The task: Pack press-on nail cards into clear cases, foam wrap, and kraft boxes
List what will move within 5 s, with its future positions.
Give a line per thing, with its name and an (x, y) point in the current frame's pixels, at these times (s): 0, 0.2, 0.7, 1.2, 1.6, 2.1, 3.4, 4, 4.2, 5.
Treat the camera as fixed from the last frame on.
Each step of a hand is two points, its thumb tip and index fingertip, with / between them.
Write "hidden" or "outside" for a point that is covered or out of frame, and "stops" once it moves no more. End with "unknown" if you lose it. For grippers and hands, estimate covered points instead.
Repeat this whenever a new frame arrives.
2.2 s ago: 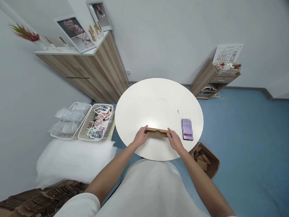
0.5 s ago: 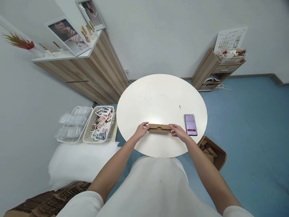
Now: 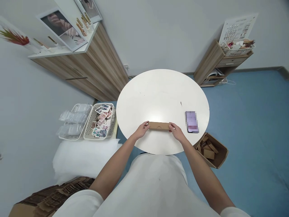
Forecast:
small kraft cardboard box: (159, 126) (159, 128) (157, 134) (158, 135) (159, 137) (175, 142) hidden hidden hidden hidden
left hand: (150, 126)/(149, 122) (149, 128)/(149, 124) (150, 141)/(148, 132) (153, 141)/(149, 131) (151, 139)/(148, 131) (170, 139)/(166, 133) (189, 146)/(185, 139) (134, 156)/(133, 150) (129, 157)/(128, 151) (94, 139)/(92, 137)
right hand: (170, 126)/(168, 124) (170, 128)/(169, 125) (165, 143)/(168, 134) (164, 141)/(169, 134) (167, 141)/(171, 135) (185, 145)/(187, 140) (229, 155)/(227, 149) (148, 154)/(147, 150) (145, 146)/(144, 144) (105, 135)/(104, 133)

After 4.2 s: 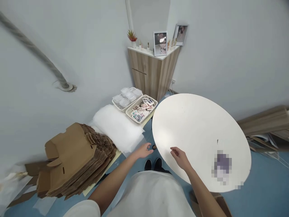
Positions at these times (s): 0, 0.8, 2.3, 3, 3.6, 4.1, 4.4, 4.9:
teal press-on nail card: hidden (134, 114) (142, 103) (193, 144) (193, 144) (184, 137) (177, 133) (173, 129)
left hand: (153, 150)/(151, 145) (134, 118)/(133, 115) (141, 104)/(139, 101) (189, 138)/(187, 134) (190, 143)/(187, 143) (182, 142)/(180, 139) (174, 131)/(175, 129) (169, 129)/(171, 125)
right hand: (172, 152)/(170, 150) (144, 120)/(142, 118) (147, 106)/(148, 101) (195, 147)/(196, 142) (194, 153)/(197, 150) (191, 141)/(188, 141) (184, 134)/(182, 134) (175, 133)/(178, 128)

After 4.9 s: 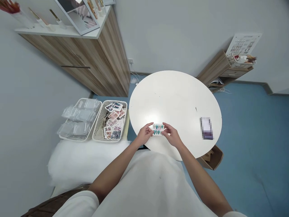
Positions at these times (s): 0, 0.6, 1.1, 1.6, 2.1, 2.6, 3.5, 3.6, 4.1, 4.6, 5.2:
teal press-on nail card: (158, 129) (145, 128) (142, 128) (142, 127) (139, 123) stops
left hand: (154, 132)/(154, 124) (144, 133)/(142, 123) (141, 132)/(139, 124) (140, 138)/(140, 129) (140, 136)/(139, 128) (139, 135)/(139, 128) (142, 141)/(138, 132) (143, 145)/(139, 136) (145, 165)/(140, 157) (113, 188)/(106, 173) (84, 154)/(71, 149)
right hand: (163, 133)/(163, 124) (149, 132)/(148, 123) (145, 131)/(145, 124) (145, 137)/(145, 128) (142, 136)/(143, 128) (142, 136)/(143, 127) (146, 141)/(145, 130) (149, 142)/(147, 132) (155, 148)/(152, 143) (125, 161)/(122, 156) (97, 143)/(98, 139)

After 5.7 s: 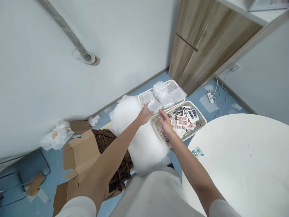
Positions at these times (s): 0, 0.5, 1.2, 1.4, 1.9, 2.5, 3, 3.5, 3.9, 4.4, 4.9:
clear hinged plastic case: (154, 106) (154, 106) (162, 148) (176, 187) outside outside outside outside outside outside outside
left hand: (153, 111)/(148, 104) (152, 110)/(148, 104) (155, 145)/(152, 135) (167, 177)/(164, 160) outside/(206, 215) outside outside outside outside outside outside
right hand: (157, 119)/(159, 110) (155, 118)/(158, 109) (168, 160)/(172, 145) (181, 201)/(185, 180) outside outside outside outside outside outside outside

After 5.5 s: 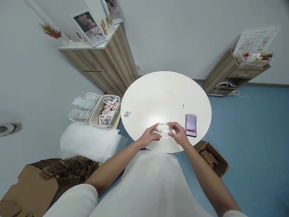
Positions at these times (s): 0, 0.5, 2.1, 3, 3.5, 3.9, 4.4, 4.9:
teal press-on nail card: (127, 114) (127, 114) (127, 114) (128, 114) (129, 116) (142, 121) (159, 129) (159, 127)
clear hinged plastic case: (164, 130) (161, 129) (160, 122) stops
left hand: (161, 137)/(160, 124) (157, 139)/(156, 132) (156, 132)/(156, 130) (125, 119)/(124, 111) (126, 119)/(128, 112) (137, 125)/(139, 116) (156, 134)/(156, 124) (156, 132)/(157, 123)
right hand: (167, 134)/(168, 125) (166, 126)/(162, 127) (163, 132)/(162, 133) (135, 121)/(136, 116) (131, 119)/(132, 113) (144, 123)/(145, 116) (161, 134)/(161, 124) (161, 132)/(162, 124)

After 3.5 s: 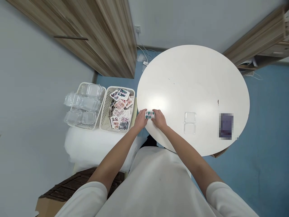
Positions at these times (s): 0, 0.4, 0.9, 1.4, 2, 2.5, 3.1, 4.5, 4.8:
teal press-on nail card: (150, 115) (173, 125) (197, 134) (194, 129) (193, 128) (192, 130) (195, 142) (207, 147) (208, 148)
clear hinged plastic case: (190, 123) (190, 123) (190, 123) (190, 123) (190, 121) (189, 124) (193, 135) (203, 140) (203, 144)
left hand: (147, 119)/(148, 110) (166, 129)/(167, 118) (189, 138)/(188, 127) (185, 133)/(186, 123) (185, 132)/(186, 122) (187, 135)/(184, 126) (190, 139)/(186, 133) (196, 141)/(193, 134) (197, 142)/(193, 135)
right hand: (153, 119)/(153, 110) (174, 126)/(174, 117) (195, 138)/(195, 127) (191, 134)/(192, 124) (191, 133)/(192, 123) (194, 134)/(193, 123) (198, 146)/(197, 135) (216, 138)/(207, 133) (223, 140)/(207, 136)

